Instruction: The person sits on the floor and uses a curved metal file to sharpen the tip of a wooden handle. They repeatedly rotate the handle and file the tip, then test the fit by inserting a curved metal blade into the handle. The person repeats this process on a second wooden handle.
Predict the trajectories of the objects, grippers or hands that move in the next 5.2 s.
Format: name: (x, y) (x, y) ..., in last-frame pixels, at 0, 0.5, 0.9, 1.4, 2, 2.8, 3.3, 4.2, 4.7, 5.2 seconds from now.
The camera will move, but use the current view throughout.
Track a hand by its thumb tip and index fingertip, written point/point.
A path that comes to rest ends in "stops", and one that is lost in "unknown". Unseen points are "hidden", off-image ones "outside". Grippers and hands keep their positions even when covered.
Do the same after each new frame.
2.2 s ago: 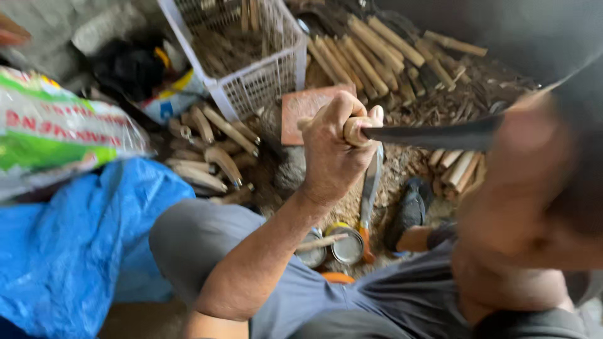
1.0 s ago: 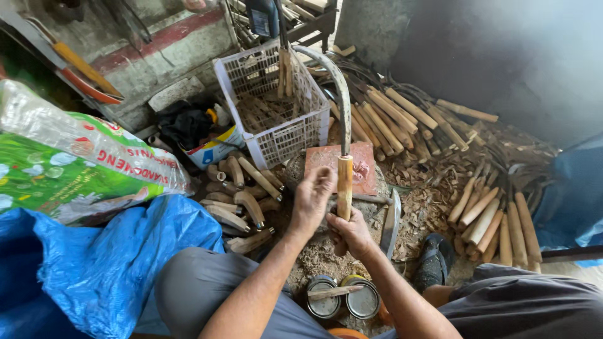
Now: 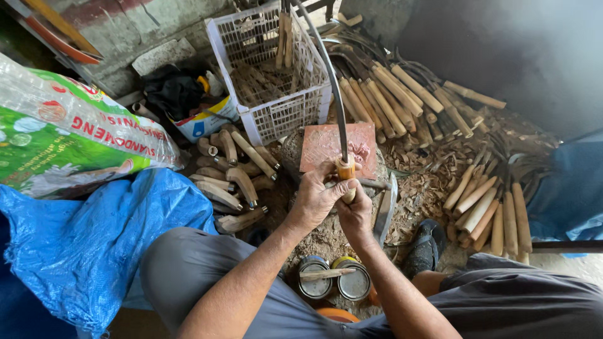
sickle with orange-tinted wooden handle: (344, 153) (346, 161) (354, 168) (337, 162) (322, 160) (331, 182) (313, 165) (313, 156) (322, 151) (336, 163)
small metal putty knife: (373, 184) (373, 184) (373, 184) (358, 181) (360, 178) (356, 182) (353, 190) (368, 179) (382, 173) (363, 170)
left hand: (355, 184)/(356, 164) (352, 188)/(352, 162) (353, 189)/(351, 163) (340, 180)/(338, 162) (334, 183)/(333, 169) (339, 196)/(344, 179) (335, 187)/(337, 173) (332, 178)/(327, 167) (329, 177)/(328, 164) (346, 187)/(338, 177)
right hand: (333, 193)/(339, 184) (339, 198)/(357, 162) (379, 183)/(381, 164) (363, 186)/(364, 174) (365, 178)/(367, 171) (372, 198)/(364, 180) (372, 199)/(367, 187) (377, 185)/(368, 176) (388, 188)/(384, 178) (384, 188)/(372, 170)

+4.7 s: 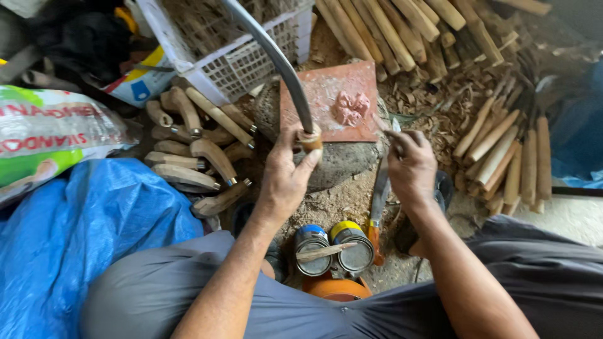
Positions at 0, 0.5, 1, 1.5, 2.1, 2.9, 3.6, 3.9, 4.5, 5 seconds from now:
sickle with orange-tinted wooden handle: (306, 118) (326, 134) (352, 142) (360, 141) (354, 135) (321, 136) (359, 165) (359, 175) (347, 158) (358, 140)
small metal putty knife: (384, 128) (366, 153) (368, 158) (362, 162) (350, 166) (371, 174) (384, 158) (389, 152) (376, 173) (357, 167)
left hand: (319, 152)/(316, 134) (342, 166)/(331, 153) (345, 169)/(336, 139) (345, 165)/(334, 143) (342, 161)/(328, 152) (344, 161)/(327, 146) (346, 171)/(339, 151) (336, 169)/(344, 153) (350, 171)/(342, 150) (342, 162)/(330, 146)
right hand: (392, 145)/(387, 134) (395, 175)/(379, 152) (392, 186)/(376, 157) (381, 189)/(372, 162) (363, 207)/(355, 172) (403, 201)/(384, 174) (394, 200)/(384, 180) (411, 178)/(400, 160) (400, 192)/(387, 172) (383, 202)/(366, 176)

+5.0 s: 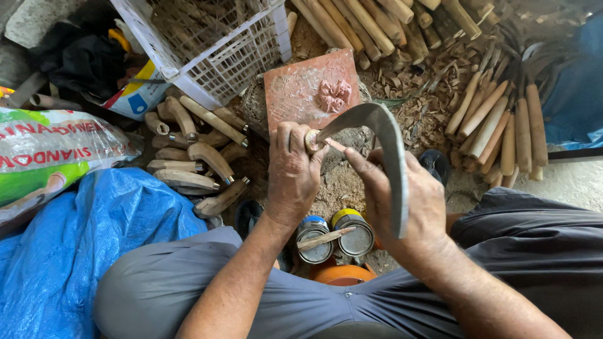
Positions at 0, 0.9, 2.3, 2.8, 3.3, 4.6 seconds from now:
sickle with orange-tinted wooden handle: (339, 123) (338, 134) (314, 118) (321, 112) (309, 100) (290, 91)
small metal putty knife: (338, 147) (354, 155) (370, 139) (363, 143) (365, 125) (317, 135)
left hand: (327, 146)/(313, 132) (329, 152)/(317, 130) (320, 158)/(317, 126) (322, 152)/(318, 123) (316, 140)/(304, 116) (303, 130)/(290, 112)
right hand: (367, 178)/(347, 154) (375, 173)/(354, 152) (384, 165)/(367, 141) (378, 158)/(366, 139) (376, 136)/(371, 116) (319, 156)/(313, 137)

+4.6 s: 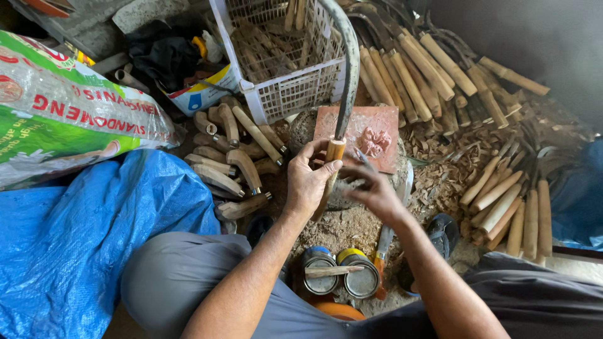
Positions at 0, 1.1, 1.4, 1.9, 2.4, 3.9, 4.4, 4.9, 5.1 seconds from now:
sickle with orange-tinted wooden handle: (340, 127) (392, 93) (358, 110) (310, 131) (275, 65) outside outside outside outside
left hand: (342, 163)/(334, 145) (323, 135)/(325, 133) (312, 118)/(313, 102) (284, 113)/(298, 100) (259, 36)/(256, 19) outside outside outside outside
right hand: (346, 190)/(343, 172) (356, 179)/(360, 171) (358, 184)/(366, 177) (332, 190)/(338, 169) (311, 146)/(323, 118) unknown

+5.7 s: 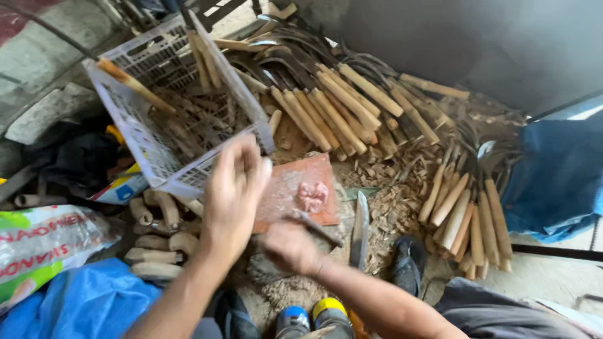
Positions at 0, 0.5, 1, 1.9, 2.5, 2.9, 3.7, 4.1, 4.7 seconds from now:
pale wooden sickle handle: hidden hidden (373, 123) (289, 259) (310, 260) (215, 221) (264, 247) (264, 251) (268, 234)
curved metal sickle blade: hidden hidden (340, 9) (299, 337) outside (251, 266) hidden hidden (267, 307)
left hand: (267, 167)/(257, 147) (287, 229)/(287, 220) (307, 219)/(310, 212) (310, 268)/(304, 251) (319, 264)/(310, 259) (239, 221)/(232, 216) (277, 237)/(266, 239) (276, 243)/(270, 240) (285, 234)/(277, 227)
right hand: (264, 254)/(259, 239) (417, 128)/(429, 120) (370, 157)/(372, 158) (315, 274)/(319, 196) (436, 211)/(406, 215) (304, 213)/(299, 202) (287, 242)/(283, 223) (287, 242)/(276, 228) (316, 221)/(318, 213)

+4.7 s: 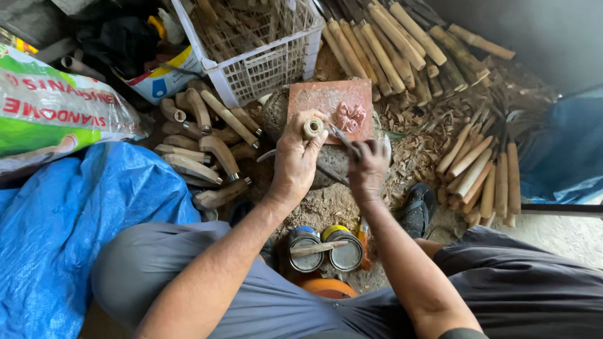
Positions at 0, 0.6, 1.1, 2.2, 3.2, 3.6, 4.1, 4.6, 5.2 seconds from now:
small metal putty knife: (347, 143) (365, 136) (360, 132) (371, 149) (402, 138) (373, 139) (365, 138) (367, 140) (360, 143)
pale wooden sickle handle: (313, 128) (316, 128) (321, 128) (340, 131) (318, 116) (314, 120) (317, 118) (318, 119) (324, 120)
left hand: (328, 132)/(324, 122) (332, 134)/(329, 127) (333, 134)/(328, 127) (343, 141)/(340, 119) (333, 124)/(330, 110) (331, 126)/(326, 119) (331, 126)/(325, 118) (332, 127)/(326, 117) (335, 127)/(331, 116)
right hand: (345, 146)/(348, 139) (371, 140)/(365, 133) (379, 145)/(362, 132) (381, 171)/(380, 150) (411, 157)/(406, 145) (387, 153)/(378, 143) (379, 153)/(369, 141) (378, 151)/(370, 142) (372, 152)/(366, 141)

